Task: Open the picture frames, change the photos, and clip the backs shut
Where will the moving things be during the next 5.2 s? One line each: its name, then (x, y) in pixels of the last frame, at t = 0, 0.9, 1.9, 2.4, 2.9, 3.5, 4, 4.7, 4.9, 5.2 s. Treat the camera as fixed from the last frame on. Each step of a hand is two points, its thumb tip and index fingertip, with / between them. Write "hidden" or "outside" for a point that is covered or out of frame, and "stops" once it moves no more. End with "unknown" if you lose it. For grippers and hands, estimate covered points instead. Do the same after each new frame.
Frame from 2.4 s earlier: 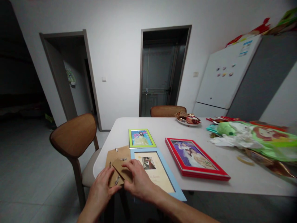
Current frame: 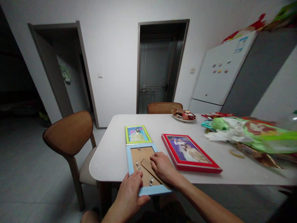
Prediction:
light blue picture frame: (146, 167) (147, 167) (146, 167) (146, 167) (147, 168) (147, 168) (147, 166) (175, 145) (181, 139) (189, 145)
larger brown backing board with stand: (146, 166) (146, 166) (145, 167) (145, 167) (146, 165) (146, 166) (147, 164) (171, 135) hidden hidden
left hand: (147, 201)/(145, 178) (146, 198)/(144, 176) (146, 198)/(144, 176) (146, 199)/(143, 176) (146, 199)/(144, 177) (145, 199)/(145, 178) (145, 198)/(148, 182) (178, 168)/(164, 146) (179, 147)/(171, 136) (183, 160)/(181, 153)
right hand: (152, 161)/(152, 163) (149, 155)/(145, 152) (141, 147)/(141, 147) (138, 163)/(138, 166) (136, 166)/(135, 169) (153, 187)/(148, 187) (156, 180)/(149, 169) unknown

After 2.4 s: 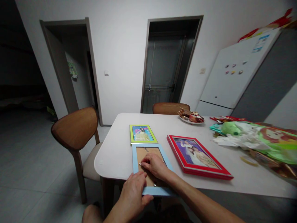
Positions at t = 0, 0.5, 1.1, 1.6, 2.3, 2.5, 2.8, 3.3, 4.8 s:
light blue picture frame: (151, 167) (151, 168) (151, 167) (151, 166) (181, 146) (187, 141) (195, 148) hidden (197, 152)
larger brown backing board with stand: (150, 167) (152, 165) (152, 166) (152, 164) (179, 136) hidden hidden hidden hidden
lime green picture frame: (143, 134) (143, 134) (143, 134) (143, 134) (143, 134) (143, 134) (143, 134) (143, 134) (145, 153)
left hand: (150, 199)/(148, 176) (150, 198)/(149, 177) (150, 198)/(149, 177) (150, 198)/(152, 182) (188, 171)/(173, 147) (188, 149)/(180, 137) (190, 163)/(189, 156) (160, 159)/(158, 153) (141, 161)/(130, 146)
right hand: (143, 162)/(142, 165) (140, 165)/(140, 168) (159, 187)/(153, 187) (162, 180)/(155, 169) unknown

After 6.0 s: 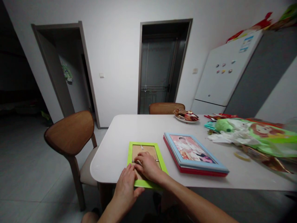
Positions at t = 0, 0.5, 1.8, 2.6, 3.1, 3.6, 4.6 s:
smaller brown backing board with stand: (147, 161) (146, 165) (147, 164) (148, 165) (147, 159) (114, 160) (105, 167)
portrait photo with white backing sheet: (142, 135) (142, 135) (142, 135) (142, 135) (142, 135) (142, 135) (135, 147)
left hand: (139, 189)/(139, 179) (142, 191)/(140, 176) (140, 191)/(138, 172) (141, 191)/(138, 170) (141, 178)/(137, 162) (106, 162)/(105, 155) (133, 158)/(132, 142)
right hand: (137, 163)/(135, 162) (140, 151)/(140, 151) (158, 160)/(154, 161) (155, 157)/(152, 156) (151, 162)/(147, 154) (158, 162)/(157, 153) (154, 153)/(155, 137)

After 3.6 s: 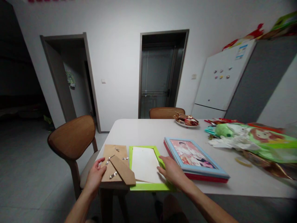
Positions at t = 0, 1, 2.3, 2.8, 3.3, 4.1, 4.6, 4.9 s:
smaller brown backing board with stand: (116, 164) (111, 169) stops
portrait photo with white backing sheet: (146, 165) (135, 151) (125, 167) (131, 156) (152, 161) (154, 163) (151, 162) (148, 161)
left hand: (108, 166)/(106, 159) (133, 162)/(132, 146) (120, 172)/(118, 167) (136, 173)/(134, 163) (149, 190)/(157, 171) (142, 185)/(140, 165) (141, 187)/(140, 168) (141, 187)/(141, 170)
right hand: (158, 166)/(158, 157) (154, 157)/(155, 142) (141, 177)/(136, 167) (139, 164)/(136, 156) (157, 158)/(149, 155) (163, 166)/(156, 156) (160, 163)/(153, 152) (157, 163)/(151, 152)

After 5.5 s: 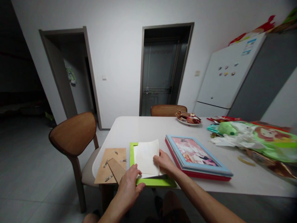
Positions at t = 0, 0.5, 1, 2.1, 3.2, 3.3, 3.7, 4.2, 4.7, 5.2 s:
smaller brown backing board with stand: (112, 165) (112, 165) (112, 165) (115, 165) (147, 162) stops
left hand: (141, 185)/(143, 176) (142, 185)/(142, 180) (142, 189)/(142, 180) (110, 178)/(108, 166) (144, 188)/(144, 179) (143, 187)/(144, 178) (144, 185)/(142, 171) (143, 185)/(143, 172) stops
right hand: (156, 158)/(151, 151) (155, 158)/(155, 163) (155, 161)/(157, 162) (121, 181)/(120, 166) (158, 172)/(155, 166) (158, 166)/(154, 161) (158, 160)/(157, 163) (152, 178)/(148, 178) (151, 178)/(145, 172) (138, 166)/(138, 167)

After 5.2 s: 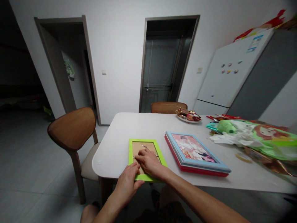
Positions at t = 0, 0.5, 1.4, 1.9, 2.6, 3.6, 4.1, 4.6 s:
light blue picture frame: (194, 149) (194, 149) (194, 149) (194, 149) (194, 149) (151, 144) (146, 140) (146, 140)
red picture frame: (194, 162) (194, 162) (194, 162) (194, 162) (194, 162) (153, 148) (146, 144) (146, 144)
lime green picture frame: (147, 159) (148, 161) (146, 163) (148, 162) (199, 135) (155, 130) (146, 125) (146, 125)
portrait photo with white backing sheet: hidden hidden hidden hidden (203, 133) (156, 129) (146, 124) (146, 124)
left hand: (141, 181)/(142, 166) (140, 184)/(141, 169) (140, 188)/(139, 170) (141, 187)/(146, 170) (178, 143)/(164, 133) (142, 139)/(140, 137) (131, 136)/(129, 134) (155, 128)/(141, 106)
right hand: (138, 161)/(137, 161) (145, 147)/(144, 148) (142, 143)/(143, 144) (162, 145)/(159, 145) (196, 143)/(193, 134) (163, 138)/(159, 136) unknown

